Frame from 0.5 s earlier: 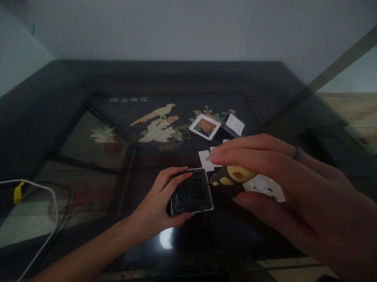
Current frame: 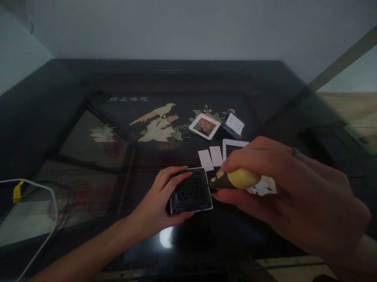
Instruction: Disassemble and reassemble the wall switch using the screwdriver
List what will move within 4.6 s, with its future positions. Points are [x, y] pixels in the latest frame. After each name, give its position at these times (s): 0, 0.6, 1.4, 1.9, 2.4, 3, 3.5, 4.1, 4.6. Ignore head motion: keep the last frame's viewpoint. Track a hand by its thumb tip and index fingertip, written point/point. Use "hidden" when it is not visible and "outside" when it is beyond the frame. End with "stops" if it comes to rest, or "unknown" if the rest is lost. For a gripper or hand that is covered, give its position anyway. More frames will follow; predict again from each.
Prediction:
yellow and black screwdriver: [226, 181] [227, 186] [231, 190] [245, 177] [206, 175] [203, 163] stops
small metal screw: hidden hidden hidden hidden hidden hidden hidden [178, 138] [170, 173]
left hand: [189, 207]/[191, 175] [188, 207]/[191, 175] [189, 208]/[192, 175] [189, 210]/[193, 174] [177, 215]/[187, 178] [187, 213]/[193, 173] [187, 139]/[191, 135] [175, 141]/[178, 140] [167, 174]/[169, 173]
right hand: [217, 183]/[214, 170] [231, 191]/[214, 173] [216, 207]/[226, 186] [257, 193]/[253, 188] [214, 192]/[198, 176] [216, 188]/[209, 170] [221, 193]/[210, 173] [217, 201]/[206, 183] [198, 212]/[187, 176]

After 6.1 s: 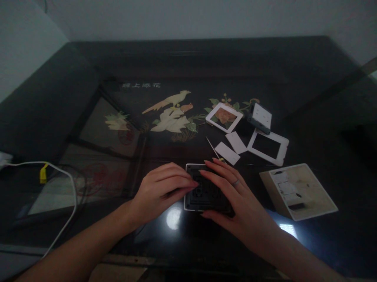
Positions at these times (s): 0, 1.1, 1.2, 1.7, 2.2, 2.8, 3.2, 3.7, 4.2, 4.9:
yellow and black screwdriver: [220, 159] [220, 159] [220, 159] [220, 159] [220, 159] [220, 159] [220, 159] [220, 159] [220, 159] [230, 175]
left hand: [193, 187]/[197, 188] [194, 189]/[197, 190] [194, 189]/[197, 190] [193, 184]/[196, 183] [193, 186]/[197, 186] [193, 185]/[192, 185] [193, 184]/[192, 185] [193, 185]/[192, 187] [192, 185]/[194, 183] [189, 179]/[198, 172]
right hand: [205, 208]/[200, 174] [205, 207]/[199, 175] [205, 207]/[198, 175] [205, 208]/[198, 175] [204, 208]/[198, 175] [205, 208]/[198, 175] [205, 209]/[198, 176] [204, 209]/[198, 175] [202, 212]/[199, 175] [236, 185]/[234, 179]

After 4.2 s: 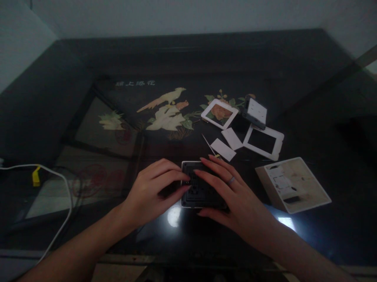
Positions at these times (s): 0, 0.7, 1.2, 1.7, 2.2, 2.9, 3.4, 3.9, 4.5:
yellow and black screwdriver: [216, 156] [227, 171] [234, 164] [249, 200] [109, 149] [130, 151] [135, 154] [141, 173] [183, 168]
left hand: [187, 182]/[189, 180] [185, 176]/[194, 169] [186, 176]/[195, 166] [224, 214]/[254, 205] unknown
right hand: [199, 209]/[195, 172] [233, 181]/[230, 175] [241, 171]/[237, 162] [245, 207]/[267, 203] [202, 214]/[207, 166] [205, 205]/[203, 165] stops

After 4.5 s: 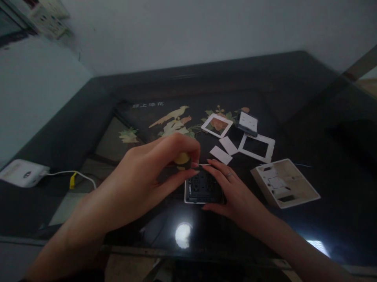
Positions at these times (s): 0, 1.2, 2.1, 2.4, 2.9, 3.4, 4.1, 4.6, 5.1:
yellow and black screwdriver: [183, 161] [169, 151] [170, 147] [174, 156] [175, 181] [178, 185] [178, 183] stops
left hand: [188, 166]/[192, 160] [182, 161]/[179, 147] [180, 152]/[180, 130] [181, 163]/[188, 143] [185, 182]/[188, 181] [184, 186]/[187, 183] [186, 184]/[189, 183] stops

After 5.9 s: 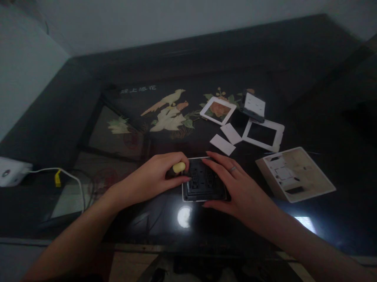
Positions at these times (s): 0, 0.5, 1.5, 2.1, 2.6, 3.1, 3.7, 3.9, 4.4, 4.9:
yellow and black screwdriver: [173, 170] [172, 169] [130, 153] [134, 155] [163, 180] [163, 172] [160, 159] [162, 160] [169, 159] [166, 167]
left hand: [189, 176]/[185, 175] [187, 175]/[184, 172] [117, 157]/[117, 143] [123, 160]/[124, 145] [172, 200]/[196, 156] [166, 190]/[189, 158] [174, 184]/[182, 142] [172, 182]/[186, 140] [170, 177]/[183, 154] [177, 182]/[180, 167]

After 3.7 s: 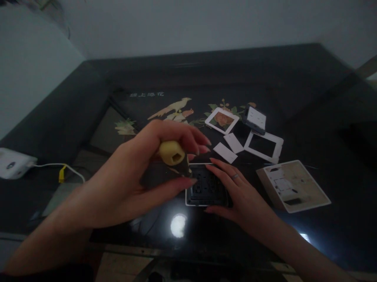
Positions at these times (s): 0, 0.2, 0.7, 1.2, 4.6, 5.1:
yellow and black screwdriver: [178, 161] [180, 162] [184, 161] [181, 169] [179, 154] [186, 162]
left hand: [186, 185]/[201, 148] [185, 182]/[204, 147] [183, 178]/[198, 159] [190, 183]/[195, 170] [176, 163]/[197, 117] [184, 175]/[205, 149]

